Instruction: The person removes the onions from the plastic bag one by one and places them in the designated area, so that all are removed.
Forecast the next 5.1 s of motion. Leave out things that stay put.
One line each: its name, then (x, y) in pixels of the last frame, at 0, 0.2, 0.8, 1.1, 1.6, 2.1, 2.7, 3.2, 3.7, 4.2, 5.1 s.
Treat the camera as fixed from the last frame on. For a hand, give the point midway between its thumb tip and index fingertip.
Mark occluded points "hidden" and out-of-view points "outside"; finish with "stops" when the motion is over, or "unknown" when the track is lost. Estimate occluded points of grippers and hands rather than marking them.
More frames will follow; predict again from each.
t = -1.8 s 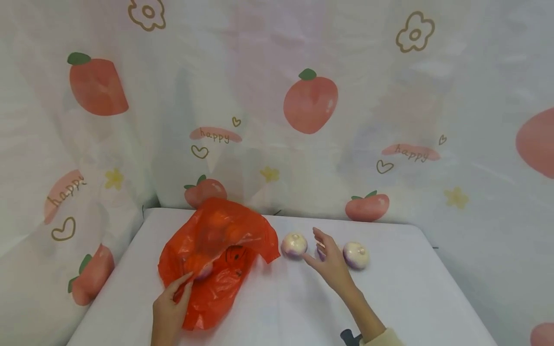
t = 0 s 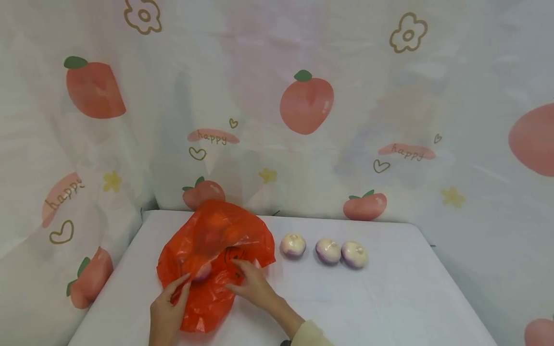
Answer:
white and purple onion: (200, 270) (200, 270) (200, 270) (200, 270) (200, 270) (201, 270) (202, 270) (207, 271) (217, 279) (228, 287) (265, 268)
right hand: (237, 271) (236, 269) (222, 260) (218, 259) (212, 262) (206, 263) (209, 266) (215, 263) (229, 277) (242, 285) (278, 268)

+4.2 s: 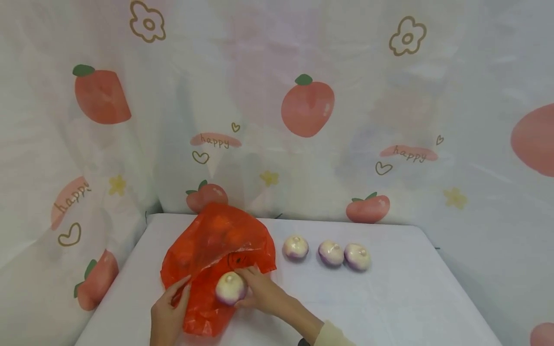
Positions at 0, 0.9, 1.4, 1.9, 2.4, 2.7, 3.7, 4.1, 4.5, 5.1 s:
white and purple onion: (231, 288) (267, 269) (293, 257) (319, 250) (353, 244) (367, 241) (388, 257) (386, 259) stops
right hand: (244, 287) (280, 270) (307, 259) (333, 253) (367, 246) (381, 242) (403, 259) stops

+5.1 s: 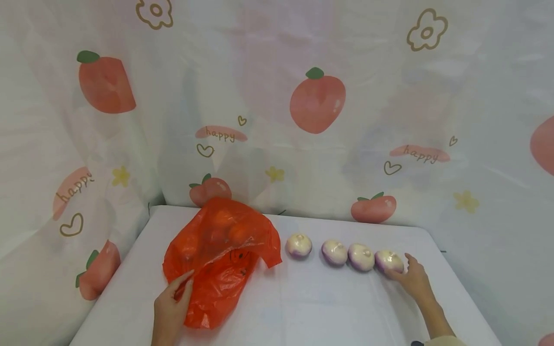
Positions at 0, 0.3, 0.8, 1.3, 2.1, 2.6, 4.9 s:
right hand: (405, 260) (397, 249) (362, 233) (325, 236) (263, 277) (241, 262) (244, 247)

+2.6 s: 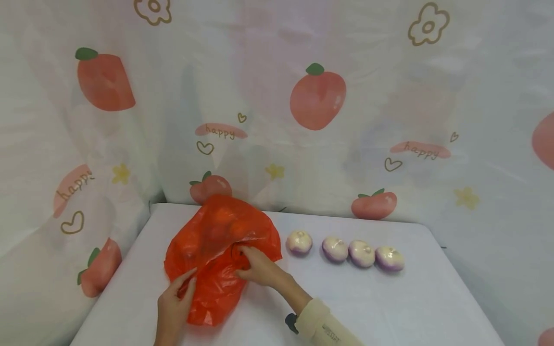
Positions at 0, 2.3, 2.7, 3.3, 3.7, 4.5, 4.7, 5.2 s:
white and purple onion: hidden hidden (242, 244) (257, 255) (268, 262) (292, 270) (294, 275) (295, 280)
right hand: (242, 260) (245, 244) (253, 250) (269, 255) (279, 262) (305, 269) (306, 273) (309, 278)

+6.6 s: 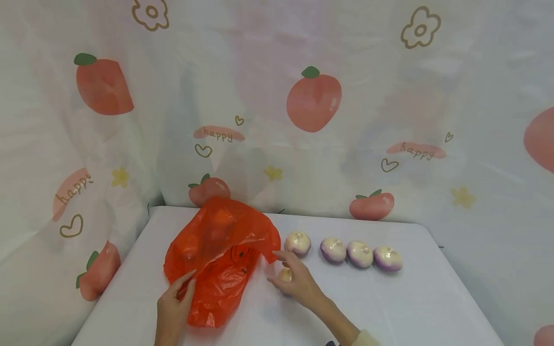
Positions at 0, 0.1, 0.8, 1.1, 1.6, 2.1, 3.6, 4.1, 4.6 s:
right hand: (280, 265) (274, 268) (245, 272) (242, 271) (235, 267) (222, 256) unknown

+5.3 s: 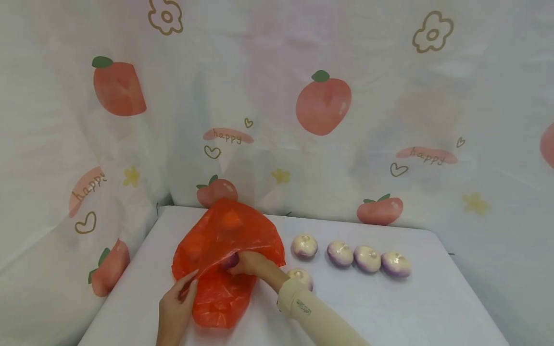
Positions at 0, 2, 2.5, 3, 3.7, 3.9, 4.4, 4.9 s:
white and purple onion: (229, 258) (230, 257) (230, 257) (235, 262) (249, 267) (257, 265) (282, 261) (306, 256)
right hand: (234, 262) (234, 266) (233, 260) (244, 259) (258, 265) (267, 265) (293, 261) (318, 256)

